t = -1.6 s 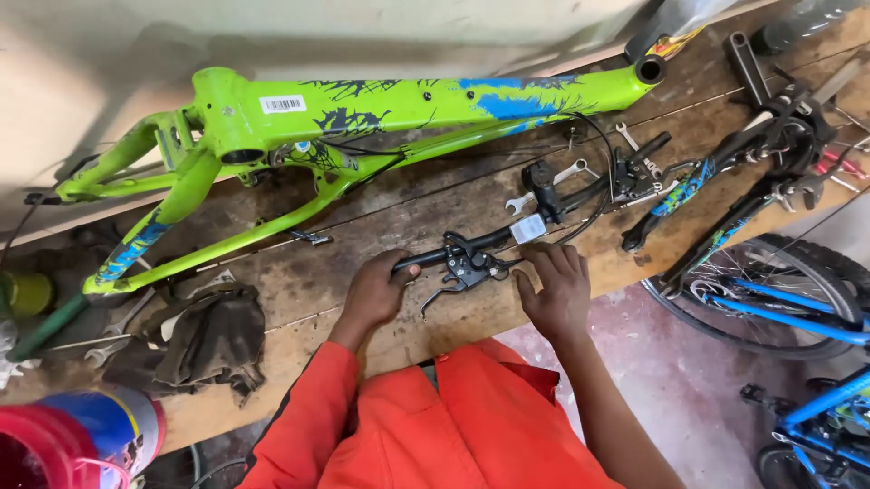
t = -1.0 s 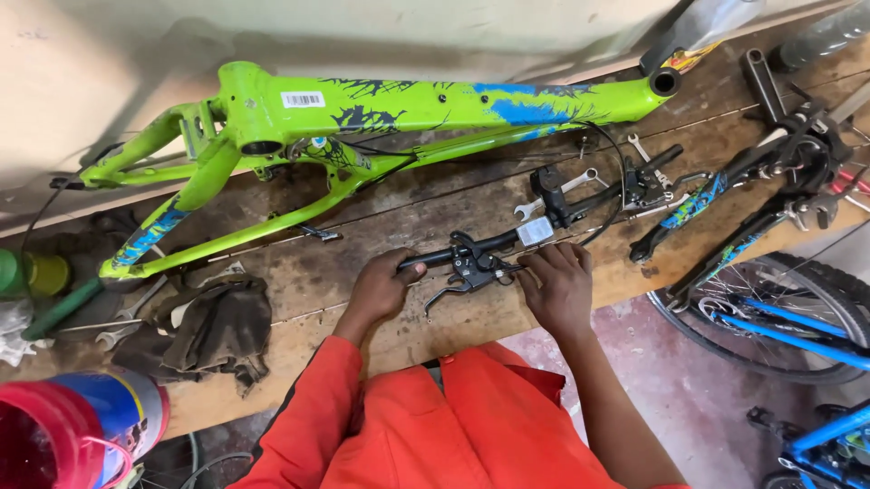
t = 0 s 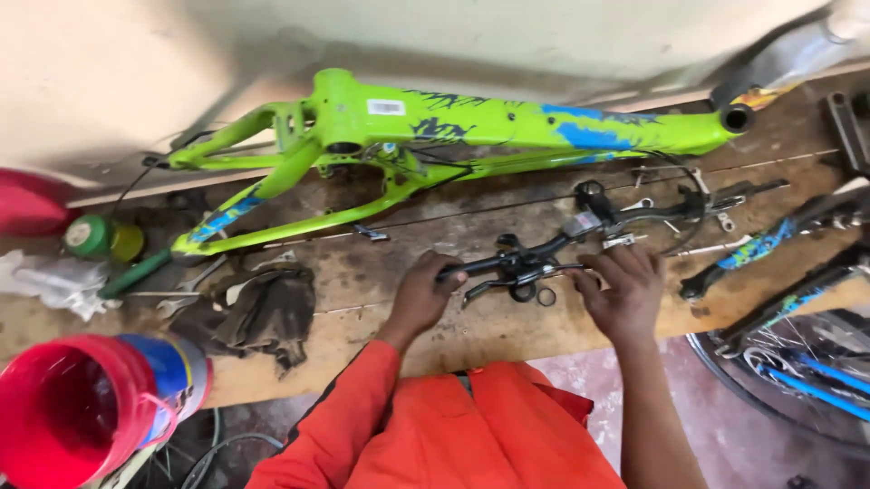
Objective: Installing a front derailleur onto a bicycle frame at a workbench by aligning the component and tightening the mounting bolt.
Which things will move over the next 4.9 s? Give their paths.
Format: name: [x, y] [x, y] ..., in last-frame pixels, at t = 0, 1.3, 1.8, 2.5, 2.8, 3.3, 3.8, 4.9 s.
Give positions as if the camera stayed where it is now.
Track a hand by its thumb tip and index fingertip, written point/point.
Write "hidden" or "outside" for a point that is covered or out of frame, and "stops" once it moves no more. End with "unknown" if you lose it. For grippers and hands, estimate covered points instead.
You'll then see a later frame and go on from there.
lime green bicycle frame: [398, 160] [398, 160] [398, 160] [394, 162] [394, 160] [392, 157] [372, 152] [371, 183]
black handlebar with brake levers: [605, 224] [609, 237] [609, 238] [611, 234] [611, 229] [636, 225] [739, 220] outside
left hand: [464, 272]/[463, 262] [336, 243]/[312, 215] [373, 221]/[357, 201] [419, 202]/[382, 173] [443, 175]/[403, 183] [434, 172]/[408, 187] [414, 170]/[401, 182] [418, 214]/[404, 240]
right hand: [569, 268]/[581, 263] [590, 282]/[590, 276] [578, 287]/[580, 263] [579, 270]/[582, 222] [575, 274]/[569, 231] [594, 253]/[600, 226] [680, 235]/[686, 201] outside/[844, 81]

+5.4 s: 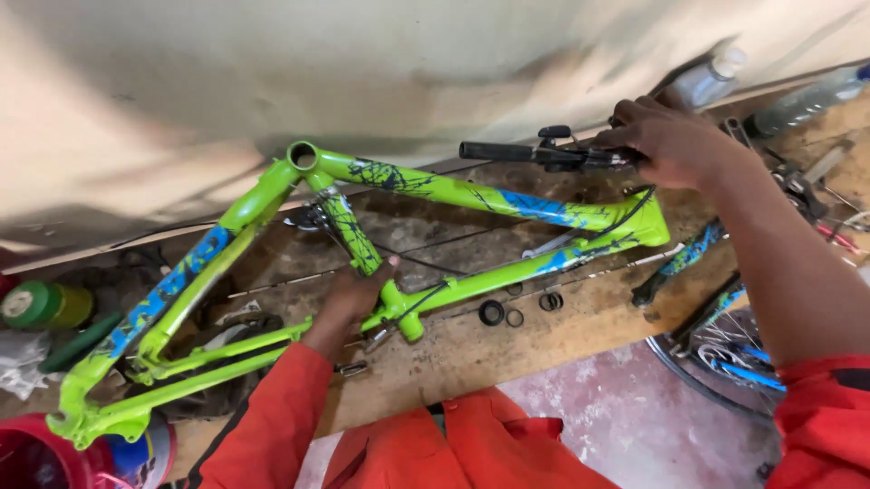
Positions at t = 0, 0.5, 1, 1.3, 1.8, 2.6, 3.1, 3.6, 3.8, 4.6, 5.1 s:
lime green bicycle frame: [351, 236] [361, 253] [361, 250] [361, 252] [374, 263] stops
black handlebar with brake levers: [652, 156] [593, 155] [581, 167] [575, 161] [574, 145] [564, 150] stops
left hand: [396, 259]/[387, 272] [403, 272]/[383, 288] [403, 261]/[378, 279] [387, 268]/[364, 294] [242, 353]/[253, 336] [346, 418]/[356, 404] [425, 398]/[424, 372] [479, 379]/[457, 352] [496, 378]/[475, 350] [531, 374]/[525, 355] [523, 375]/[521, 358]
right hand: [638, 169]/[590, 143] [561, 164]/[537, 151] [536, 175]/[529, 160] [542, 177]/[524, 139] [541, 176]/[537, 125] [433, 328]/[438, 312] [434, 362]/[447, 319] [546, 328]/[549, 315] [573, 314]/[572, 284] [578, 301]/[592, 288] [594, 302]/[602, 290]

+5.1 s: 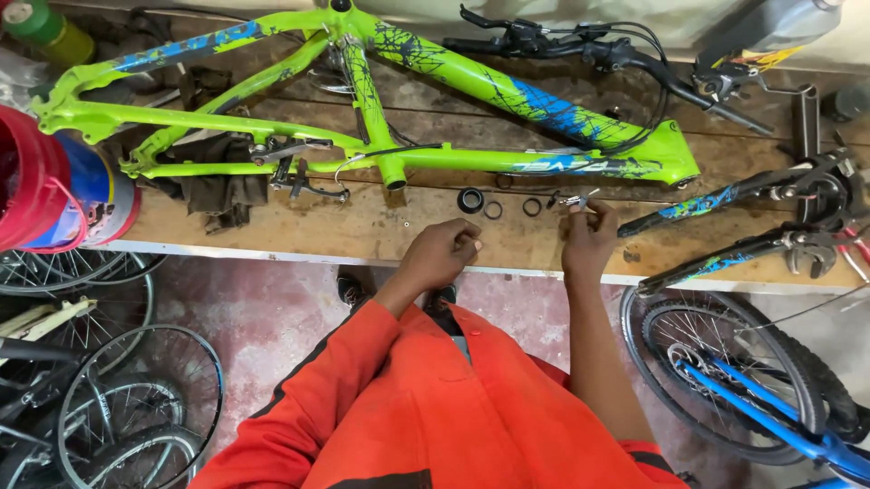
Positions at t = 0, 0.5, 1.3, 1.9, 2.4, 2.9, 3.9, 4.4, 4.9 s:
lime green bicycle frame: [367, 103] [367, 103] [367, 103] [367, 103] [367, 103] [349, 69] [376, 87] [389, 93] [380, 92]
folding hex multi-tool: [576, 202] [570, 224] [418, 259] [302, 244] [267, 160] [242, 135] stops
left hand: [473, 247]/[478, 235] [475, 252]/[481, 239] [398, 236]/[403, 235] [198, 195]/[204, 186] [233, 176]/[217, 136] [295, 161]/[283, 141] [316, 165]/[309, 145] [326, 179]/[315, 158] [311, 179]/[301, 155]
right hand: [574, 211]/[587, 203] [589, 218]/[578, 207] [411, 251]/[409, 258] [302, 219]/[295, 226] [260, 149]/[265, 157] [219, 128]/[252, 125] [246, 129]/[276, 127] [252, 121]/[275, 137] [259, 125]/[281, 141]

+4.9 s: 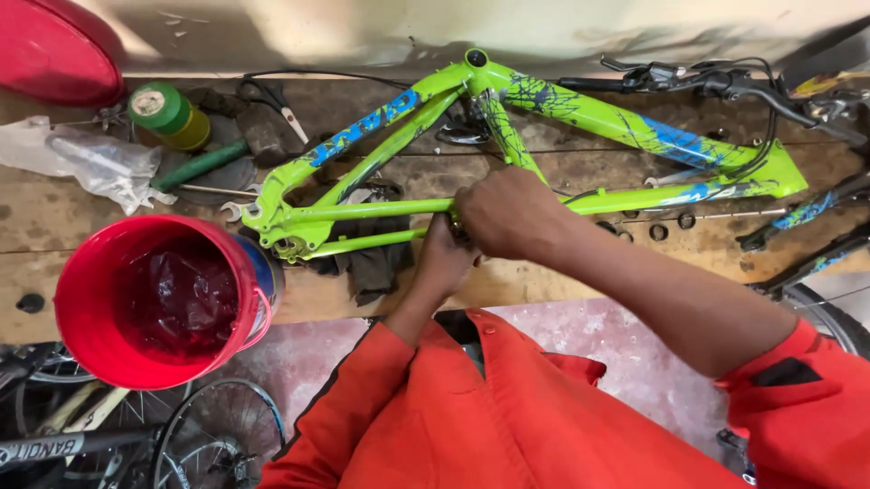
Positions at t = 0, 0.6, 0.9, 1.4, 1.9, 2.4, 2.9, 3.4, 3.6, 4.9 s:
folding hex multi-tool: [459, 224] hidden hidden hidden [459, 231] [437, 268] [416, 302] hidden hidden hidden
dark dirty rag: [374, 258] [374, 258] [374, 258] [374, 258] [374, 258] [374, 258] [374, 258] [367, 213] [359, 204] [208, 159]
left hand: [480, 244]/[464, 221] [491, 242]/[474, 221] [487, 240]/[476, 225] [484, 232]/[481, 237] [489, 238]/[472, 234] [488, 242]/[463, 217] [357, 260]/[318, 246] [373, 245]/[371, 221] [370, 262]/[357, 230] [296, 195]/[331, 195]
right hand: [478, 213]/[495, 225] [468, 241]/[487, 216] [470, 228]/[482, 207] [458, 232]/[472, 228] [450, 247]/[462, 225] [466, 197]/[464, 209] [408, 311]/[395, 302] [360, 296]/[368, 290] [355, 280]/[354, 280] [343, 257]/[340, 258]

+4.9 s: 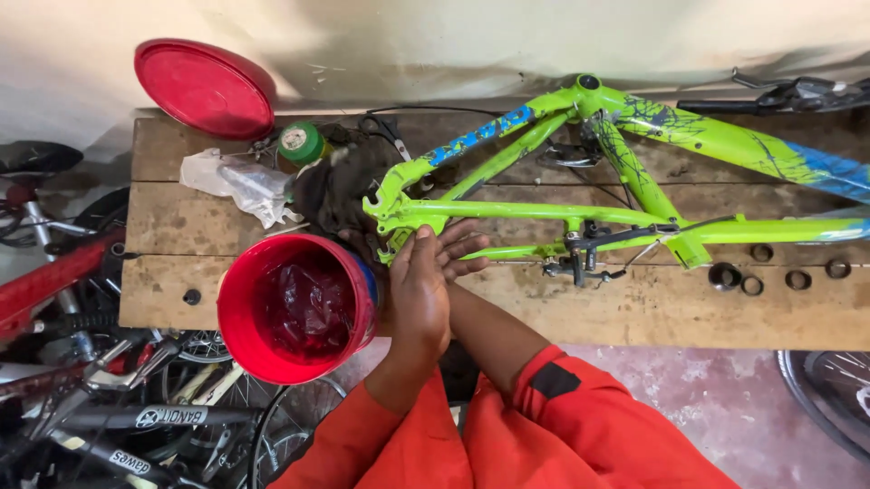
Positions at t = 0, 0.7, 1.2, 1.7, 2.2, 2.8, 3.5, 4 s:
lime green bicycle frame: [632, 170] [638, 186] [665, 217] [676, 229] [701, 254] [670, 226] [671, 228] [679, 234]
folding hex multi-tool: hidden [525, 330] [604, 351] [623, 396] [601, 382] [595, 350] [598, 349] [590, 346]
dark dirty rag: [340, 187] [362, 191] stops
left hand: [425, 228]/[455, 228] [435, 248]/[461, 251] [477, 314]/[494, 321] [494, 328]/[502, 319] [612, 323]/[622, 308] [605, 299]/[588, 279] [622, 292]/[604, 262] [621, 293]/[624, 268]
right hand: [445, 281]/[441, 282] [505, 322]/[501, 318] [593, 342]/[586, 336] [626, 373]/[610, 360] [607, 355]/[587, 358] [596, 326]/[579, 325] [604, 327]/[587, 333] [597, 326]/[580, 326]

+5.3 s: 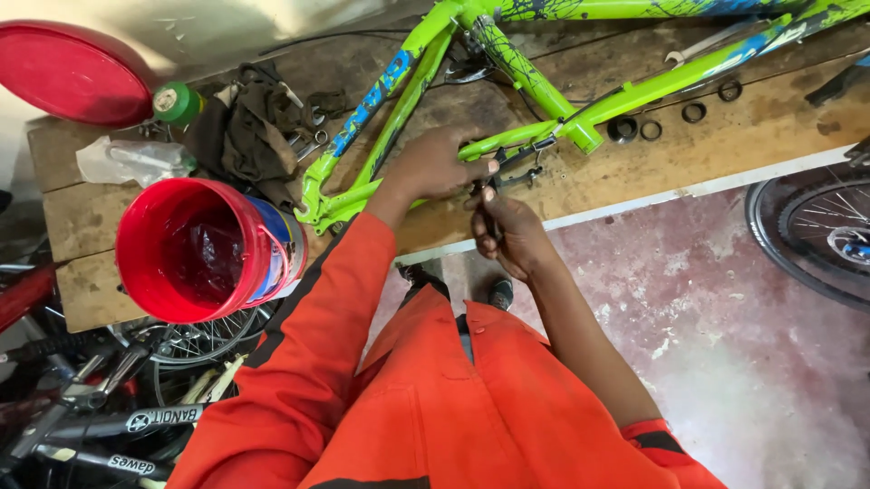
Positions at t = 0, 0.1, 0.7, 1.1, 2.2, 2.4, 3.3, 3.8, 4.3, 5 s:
lime green bicycle frame: [529, 75] [529, 73] [530, 78] [522, 75] [513, 71] [516, 69] [515, 73] [510, 67] [512, 61] [511, 54]
folding hex multi-tool: [492, 217] [487, 219] [492, 204] [490, 205] [491, 202] [493, 208] [510, 232] [487, 215] stops
left hand: [489, 169]/[484, 143] [494, 167]/[480, 152] [500, 169]/[473, 164] [502, 168]/[472, 167] [498, 218]/[476, 153] [509, 200]/[475, 160] [479, 156]/[472, 165] [474, 148]/[465, 166] [472, 142]/[471, 159] [467, 142]/[470, 154]
right hand: [485, 188]/[474, 209] [484, 191]/[463, 217] [474, 191]/[474, 220] [452, 212]/[472, 221] [458, 205]/[468, 213] [455, 203]/[468, 209] [512, 203]/[501, 216] [491, 189]/[482, 200] stops

